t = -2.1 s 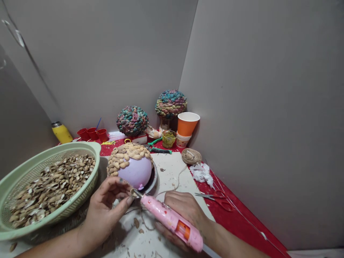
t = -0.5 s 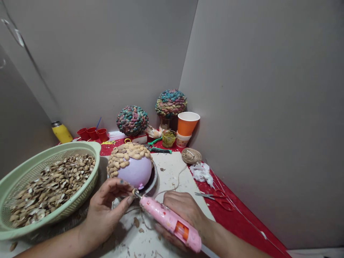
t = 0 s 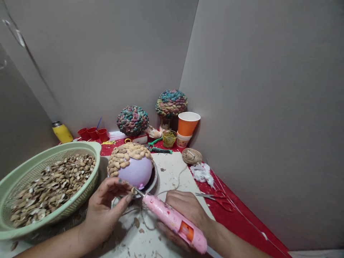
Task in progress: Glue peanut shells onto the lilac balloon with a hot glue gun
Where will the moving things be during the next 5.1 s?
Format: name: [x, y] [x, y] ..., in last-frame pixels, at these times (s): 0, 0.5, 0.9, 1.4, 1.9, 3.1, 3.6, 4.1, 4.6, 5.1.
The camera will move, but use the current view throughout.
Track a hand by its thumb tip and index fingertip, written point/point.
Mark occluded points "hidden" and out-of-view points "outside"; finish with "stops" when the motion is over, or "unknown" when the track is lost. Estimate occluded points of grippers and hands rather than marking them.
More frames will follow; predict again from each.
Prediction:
pink hot glue gun: [174, 221] [172, 221] [173, 222] [174, 223] [175, 222] [174, 222] [174, 222] [174, 221] [175, 217] [174, 172]
left hand: [128, 194]/[125, 186] [128, 195]/[125, 186] [129, 199]/[127, 187] [128, 202]/[126, 189] [127, 202]/[126, 188] [124, 199]/[123, 187] [124, 199]/[121, 186] [124, 197]/[121, 184] [124, 198]/[120, 186] [121, 200]/[117, 187]
right hand: [159, 216]/[174, 224] [158, 217]/[174, 226] [158, 225]/[171, 226] [160, 228]/[168, 227] [161, 228]/[169, 227] [158, 223]/[174, 227] [158, 220]/[174, 227] [159, 216]/[176, 226] [160, 215]/[176, 224] [173, 177]/[179, 176]

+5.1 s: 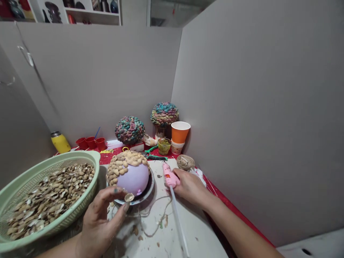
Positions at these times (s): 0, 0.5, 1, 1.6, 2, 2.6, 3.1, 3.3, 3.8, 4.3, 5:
pink hot glue gun: [170, 178] [169, 185] [165, 189] stops
peanut shell: [129, 197] [118, 188] [111, 179] [127, 168] [129, 166] [128, 168] [130, 169] hidden hidden hidden hidden
left hand: [122, 206]/[118, 192] [114, 195]/[107, 185] [115, 177]/[107, 174] [134, 168]/[124, 166] [135, 166]/[128, 166] [126, 171]/[128, 169] [125, 173]/[126, 176] [126, 173]/[127, 175] [126, 174]/[129, 174] [127, 173]/[130, 174] [129, 157]/[129, 152]
right hand: [170, 183]/[175, 182] [166, 176]/[166, 171] [134, 158]/[129, 148] [133, 158]/[130, 151] [133, 159]/[130, 152] [133, 159]/[130, 153] [133, 159]/[130, 152] [133, 160]/[129, 153] [133, 161]/[130, 153] [133, 160]/[130, 153] [136, 173]/[133, 173]

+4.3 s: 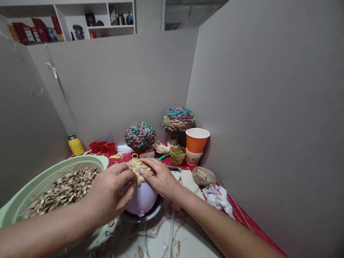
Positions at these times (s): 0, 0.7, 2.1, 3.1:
left hand: [132, 184]/[136, 186] [136, 166]/[137, 160] stops
right hand: [140, 170]/[137, 161] [142, 187]/[138, 186] [141, 190]/[138, 190] [144, 187]/[138, 189]

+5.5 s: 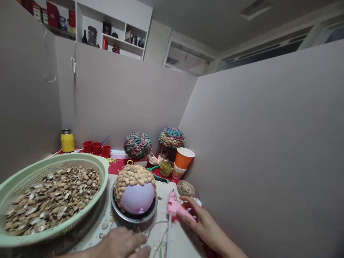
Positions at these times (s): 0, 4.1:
left hand: [141, 252]/[145, 244] outside
right hand: [182, 212]/[178, 198] [167, 201]/[165, 209]

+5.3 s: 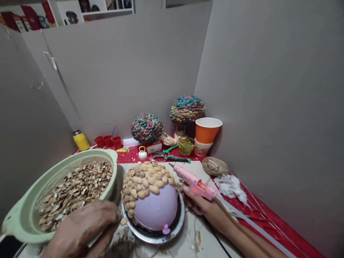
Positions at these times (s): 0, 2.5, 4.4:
peanut shell: [119, 214] [146, 185] hidden
left hand: [110, 223]/[119, 220] [138, 193]/[147, 190] [138, 188]/[150, 194]

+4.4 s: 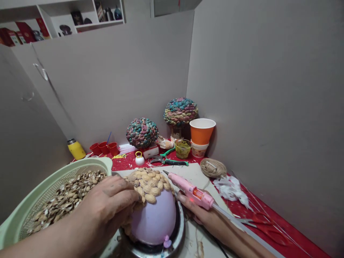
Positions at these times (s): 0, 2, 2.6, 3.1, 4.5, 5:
pink hot glue gun: [190, 191] [210, 192] outside outside outside outside
right hand: [179, 197]/[181, 204] [190, 198]/[186, 204] outside outside outside outside

